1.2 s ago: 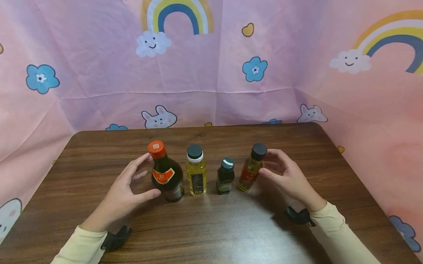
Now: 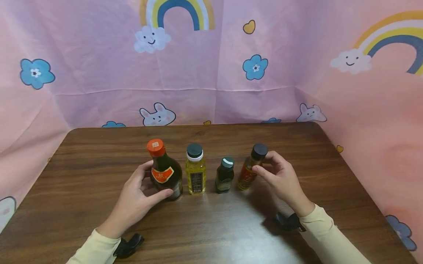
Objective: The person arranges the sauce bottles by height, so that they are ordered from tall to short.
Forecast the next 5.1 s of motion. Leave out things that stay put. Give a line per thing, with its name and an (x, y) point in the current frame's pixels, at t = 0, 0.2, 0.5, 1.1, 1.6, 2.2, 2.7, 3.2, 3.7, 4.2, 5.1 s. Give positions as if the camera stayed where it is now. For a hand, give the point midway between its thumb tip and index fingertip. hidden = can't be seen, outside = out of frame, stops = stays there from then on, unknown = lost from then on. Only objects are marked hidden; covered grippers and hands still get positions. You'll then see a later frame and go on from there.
tall dark bottle with red cap: (166, 174) (166, 174) (166, 174) (156, 172) (149, 154) (159, 134) (162, 132) stops
left hand: (159, 175) (159, 175) (159, 175) (148, 172) (141, 155) (151, 134) (154, 132) (154, 134) (154, 134) (150, 135) (166, 165)

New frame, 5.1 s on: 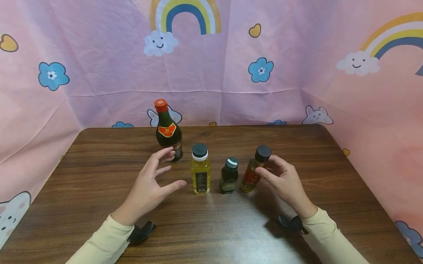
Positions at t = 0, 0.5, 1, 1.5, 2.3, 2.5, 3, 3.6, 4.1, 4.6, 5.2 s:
yellow oil bottle with black label: (201, 171) (201, 171) (201, 172) (201, 171) (201, 171) (199, 167) (200, 151) (202, 143) stops
left hand: (172, 164) (188, 166) (192, 167) (192, 168) (191, 166) (190, 162) (191, 145) (193, 138) stops

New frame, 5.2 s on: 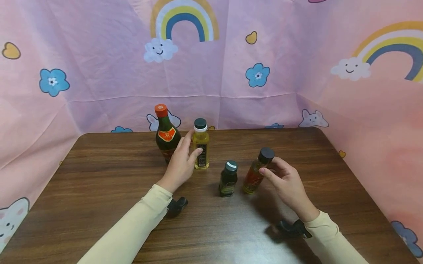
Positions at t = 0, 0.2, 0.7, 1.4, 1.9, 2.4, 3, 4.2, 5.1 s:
slim bottle with red label and black cap: (256, 172) (259, 169) (256, 151) (229, 146) stops
right hand: (253, 165) (256, 160) (251, 142) (223, 137) (220, 137) (226, 134) (240, 157) (219, 174) (220, 175)

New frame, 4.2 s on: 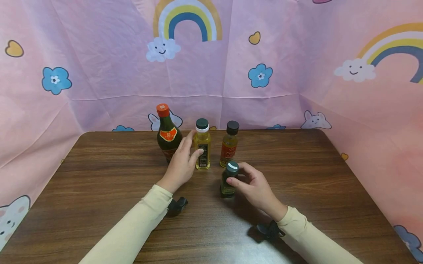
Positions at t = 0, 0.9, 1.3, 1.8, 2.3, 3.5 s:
small dark green bottle: (229, 180) (228, 181) (227, 181) (243, 176) (256, 166) (251, 154)
right hand: (220, 174) (221, 176) (220, 174) (236, 169) (250, 159) (244, 144)

